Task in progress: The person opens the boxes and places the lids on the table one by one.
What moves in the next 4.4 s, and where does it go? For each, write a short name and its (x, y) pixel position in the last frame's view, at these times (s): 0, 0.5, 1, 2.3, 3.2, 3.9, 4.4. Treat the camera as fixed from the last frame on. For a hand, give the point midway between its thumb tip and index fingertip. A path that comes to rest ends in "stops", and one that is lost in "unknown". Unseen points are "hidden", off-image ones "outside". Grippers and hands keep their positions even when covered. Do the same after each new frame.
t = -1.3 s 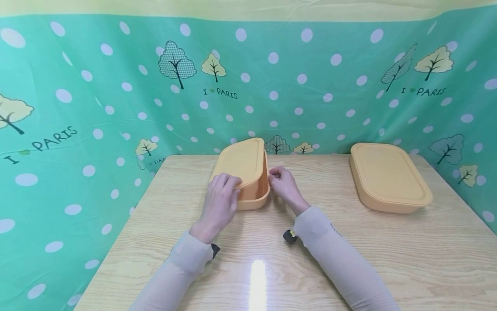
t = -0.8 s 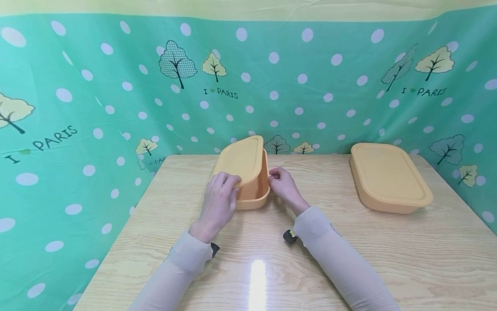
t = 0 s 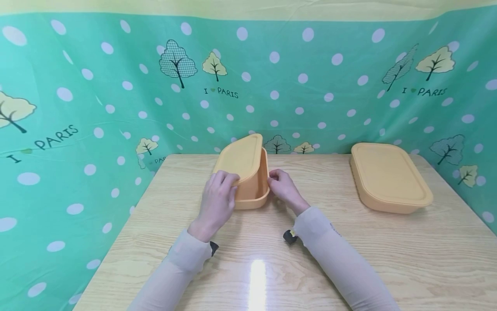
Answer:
orange plastic lid: (238, 159) (238, 159) (237, 158) (237, 155) (234, 151) (229, 149) (225, 149)
left hand: (233, 184) (233, 184) (231, 182) (225, 180) (222, 178) (219, 178) (215, 176)

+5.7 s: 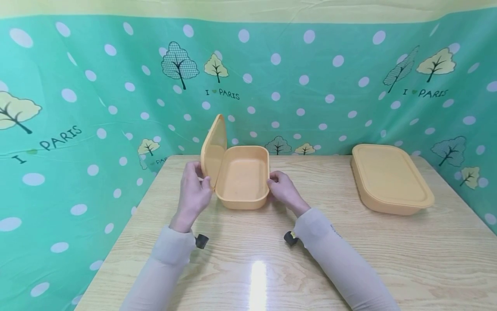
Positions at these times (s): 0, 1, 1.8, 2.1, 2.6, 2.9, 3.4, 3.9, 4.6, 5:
orange plastic lid: (214, 152) (209, 155) (210, 156) (211, 157) (211, 159) (212, 160) (212, 161) (211, 161) (211, 161) (207, 163)
left hand: (202, 173) (196, 172) (196, 173) (197, 173) (198, 174) (198, 174) (199, 175) (198, 173) (196, 170) (189, 174)

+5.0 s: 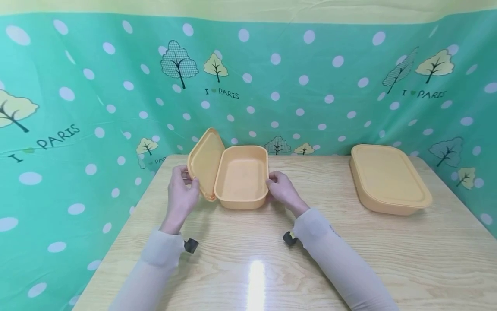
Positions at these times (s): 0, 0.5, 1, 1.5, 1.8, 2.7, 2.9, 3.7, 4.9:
orange plastic lid: (207, 163) (202, 166) (200, 168) (199, 170) (198, 171) (195, 176) (194, 178) (194, 181) (195, 184)
left hand: (188, 174) (180, 178) (176, 182) (173, 185) (171, 186) (166, 191) (166, 193) (166, 200) (166, 205)

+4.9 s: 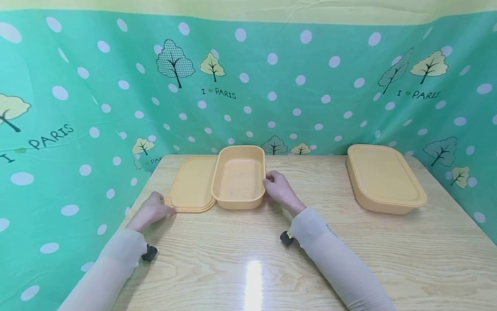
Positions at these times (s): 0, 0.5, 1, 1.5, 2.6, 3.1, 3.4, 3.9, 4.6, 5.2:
left hand: (163, 206) (163, 208) (163, 207) (163, 207) (182, 186) (215, 182) (237, 180) (266, 179) (302, 185) (323, 187)
right hand: (261, 179) (260, 179) (261, 179) (261, 178) (282, 174) (297, 173) (306, 174) (323, 174) (354, 168) (382, 167)

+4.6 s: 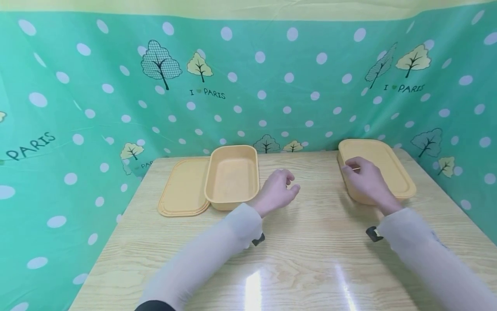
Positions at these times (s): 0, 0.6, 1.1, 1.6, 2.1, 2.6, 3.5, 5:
left hand: (294, 183) (316, 184) (329, 182) (338, 183) (345, 182) (350, 181) (353, 183) (348, 184)
right hand: (345, 163) (372, 161) (394, 164) (410, 167) (418, 173) (415, 174) (413, 177) unknown

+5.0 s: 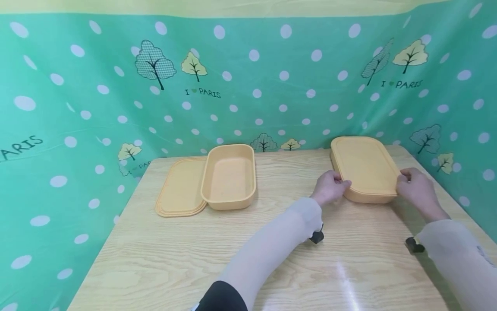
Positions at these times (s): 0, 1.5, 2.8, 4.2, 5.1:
closed orange box with lid: (365, 169) (352, 169) (343, 169) (334, 169) (327, 169)
left hand: (345, 183) (333, 181) (324, 181) (315, 182) (308, 182)

